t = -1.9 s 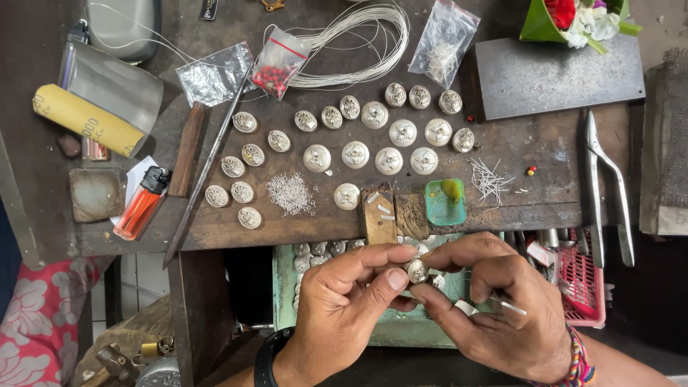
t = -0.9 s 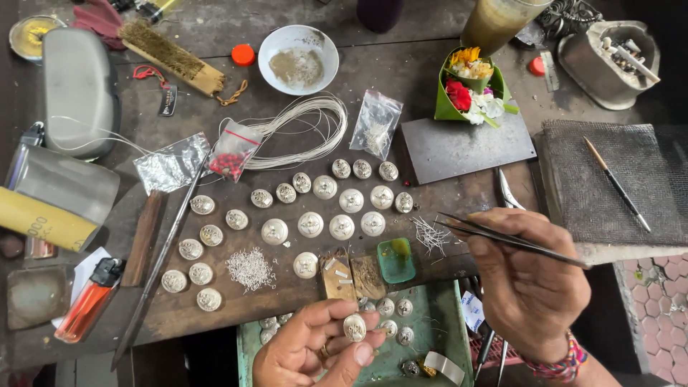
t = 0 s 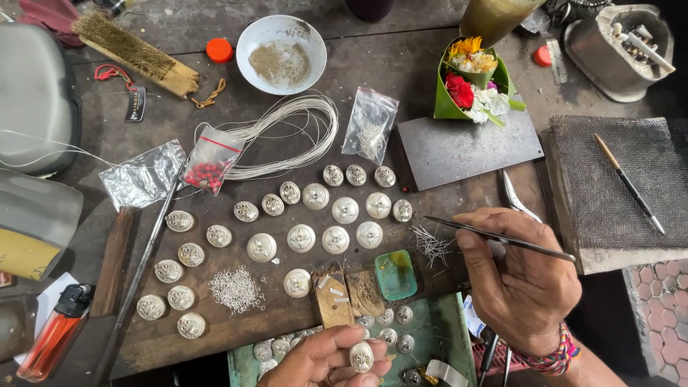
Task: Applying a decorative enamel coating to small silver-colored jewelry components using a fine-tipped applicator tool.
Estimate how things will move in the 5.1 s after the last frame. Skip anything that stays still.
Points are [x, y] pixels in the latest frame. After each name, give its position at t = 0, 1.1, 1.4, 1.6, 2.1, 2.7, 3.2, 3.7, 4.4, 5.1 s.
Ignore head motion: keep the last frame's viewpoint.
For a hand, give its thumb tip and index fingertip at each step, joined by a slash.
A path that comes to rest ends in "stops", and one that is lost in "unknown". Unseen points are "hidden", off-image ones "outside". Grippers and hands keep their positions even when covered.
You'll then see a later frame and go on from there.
metal tweezers: [500, 238] [472, 284] [474, 284] [492, 295] [453, 364] [439, 369] stops
ornate oval silver bead: [362, 356] [362, 352] [361, 351] [361, 350] [348, 354] stops
left hand: outside/[362, 336] [376, 379]/[367, 335] [374, 375]/[364, 333] [375, 378]/[363, 332] [367, 375]/[360, 338] stops
right hand: [467, 231]/[480, 228] [439, 272]/[453, 273] [441, 273]/[457, 275] [451, 281]/[486, 298] [437, 363]/[447, 377] [419, 367]/[428, 363] [418, 371]/[423, 366] [428, 364]/[430, 366] [416, 366]/[424, 371] [416, 365]/[429, 364]

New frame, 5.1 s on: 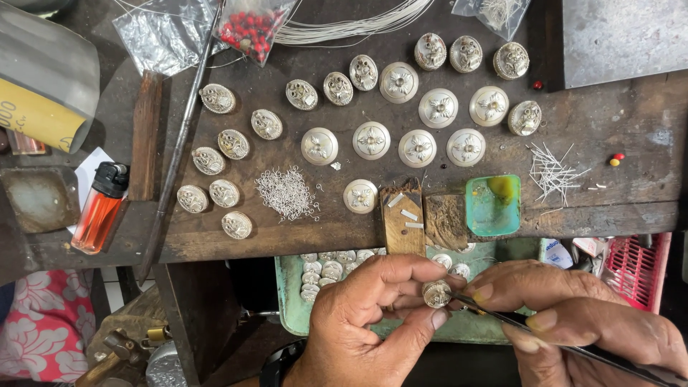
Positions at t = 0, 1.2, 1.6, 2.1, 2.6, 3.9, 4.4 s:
metal tweezers: [564, 340] [584, 346] [547, 365] [530, 357] outside hidden hidden
ornate oval silver bead: [436, 293] [437, 296] [444, 304] [451, 305] [611, 180] [586, 132] [586, 132]
left hand: [444, 312]/[439, 270] [450, 334]/[444, 286] [430, 341]/[445, 295] [435, 349]/[451, 291] [438, 349]/[465, 299] [472, 367]/[478, 318] outside/[486, 347]
right hand: [524, 327]/[547, 330] [503, 349]/[542, 348] [456, 342]/[516, 357] [461, 339]/[516, 353] [630, 204]/outside unknown

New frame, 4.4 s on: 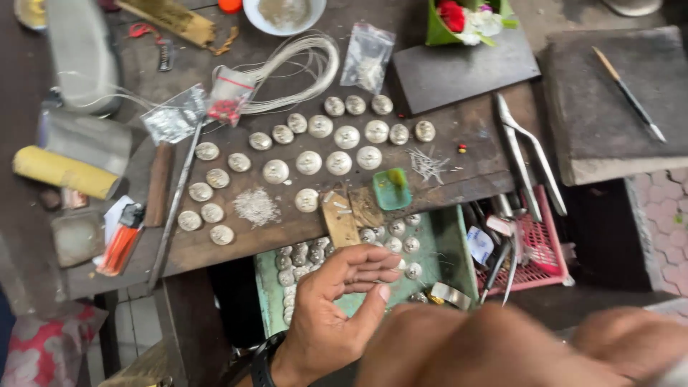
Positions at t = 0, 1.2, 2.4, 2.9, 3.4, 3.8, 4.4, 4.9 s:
metal tweezers: hidden [565, 303] [587, 305] [596, 296] [442, 241] [447, 246] [460, 258] [474, 273]
left hand: [385, 289]/[386, 255] [345, 284]/[333, 247] [385, 286]/[375, 287] [386, 300]/[365, 314] [375, 284]/[363, 283] [376, 282]/[364, 278] [379, 279]/[370, 280] [387, 286]/[384, 263]
right hand: outside [513, 290]/[538, 310] [546, 309]/[561, 309] [539, 299]/[565, 297] [450, 244]/[459, 242] [441, 220]/[427, 197] [439, 221]/[423, 200] [455, 276]/[471, 260]

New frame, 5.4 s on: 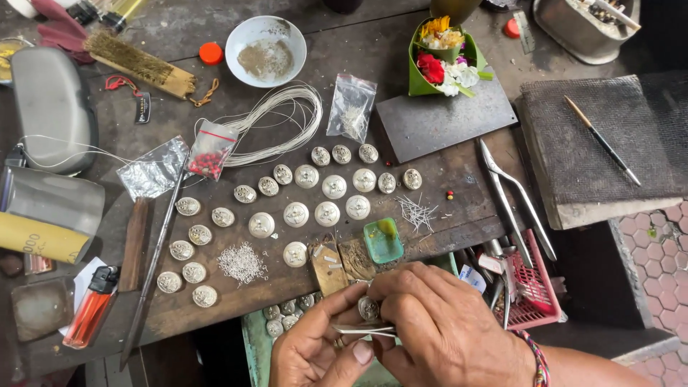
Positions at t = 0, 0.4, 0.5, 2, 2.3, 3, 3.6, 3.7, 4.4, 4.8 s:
metal tweezers: [365, 330] [539, 282] [518, 273] [466, 193] [458, 189] [469, 199] [447, 248] [446, 248] [446, 249] [468, 288]
ornate oval silver bead: [369, 309] [363, 315] [360, 319] hidden hidden [379, 329] [375, 326] [374, 326] [375, 326] [365, 313]
right hand: [373, 325]/[392, 317] [519, 258]/[526, 240] [538, 289]/[491, 256] [434, 184]/[439, 184] [426, 182]/[432, 178] [432, 192]/[443, 187] [415, 236]/[423, 233] [414, 236]/[420, 231] [412, 237]/[418, 234] [437, 272]/[446, 292]

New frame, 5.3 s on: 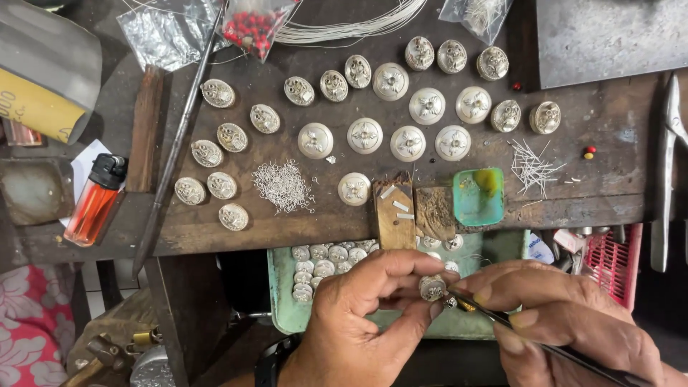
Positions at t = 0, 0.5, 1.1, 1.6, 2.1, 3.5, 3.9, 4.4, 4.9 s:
metal tweezers: [543, 341] [531, 334] [528, 335] [568, 314] [589, 326] [581, 324] [604, 315] outside outside
ornate oval silver bead: [432, 288] [434, 288] [435, 288] [434, 287] [436, 291] [436, 290] [437, 289] [442, 293] [446, 311]
left hand: [435, 302]/[440, 267] [434, 301]/[444, 267] [431, 300]/[446, 266] [440, 304]/[440, 269] [442, 309]/[442, 270] [440, 307]/[445, 270] [446, 308]/[443, 268] [453, 318]/[450, 276] [458, 336]/[456, 295]
right hand: [516, 343]/[527, 325] [503, 331]/[508, 316] [500, 331]/[506, 318] [523, 301]/[532, 304] [504, 309]/[523, 298] [506, 313]/[526, 298] [550, 300]/[577, 293] [682, 283]/outside outside

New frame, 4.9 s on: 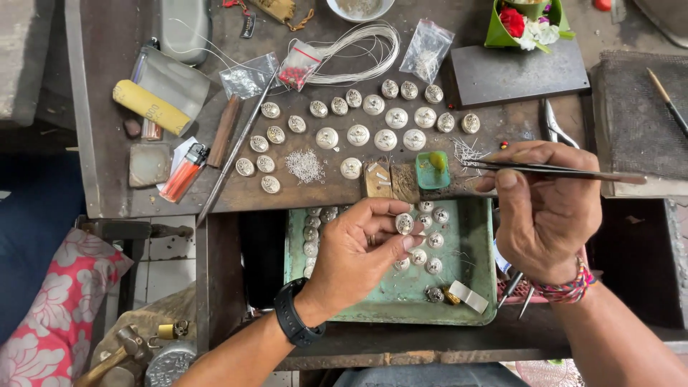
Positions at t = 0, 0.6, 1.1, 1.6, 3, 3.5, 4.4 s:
metal tweezers: [554, 171] [546, 185] [534, 234] [491, 273] [466, 251] [470, 246] [466, 245]
left hand: [414, 242]/[410, 211] [407, 240]/[406, 211] [408, 243]/[407, 215] [404, 238]/[403, 211] [403, 231]/[401, 206] stops
right hand: [513, 172]/[536, 154] [500, 182]/[522, 170] [493, 220]/[510, 207] [456, 268]/[455, 240] [432, 248]/[434, 220] [435, 244]/[437, 218] [432, 241]/[437, 218]

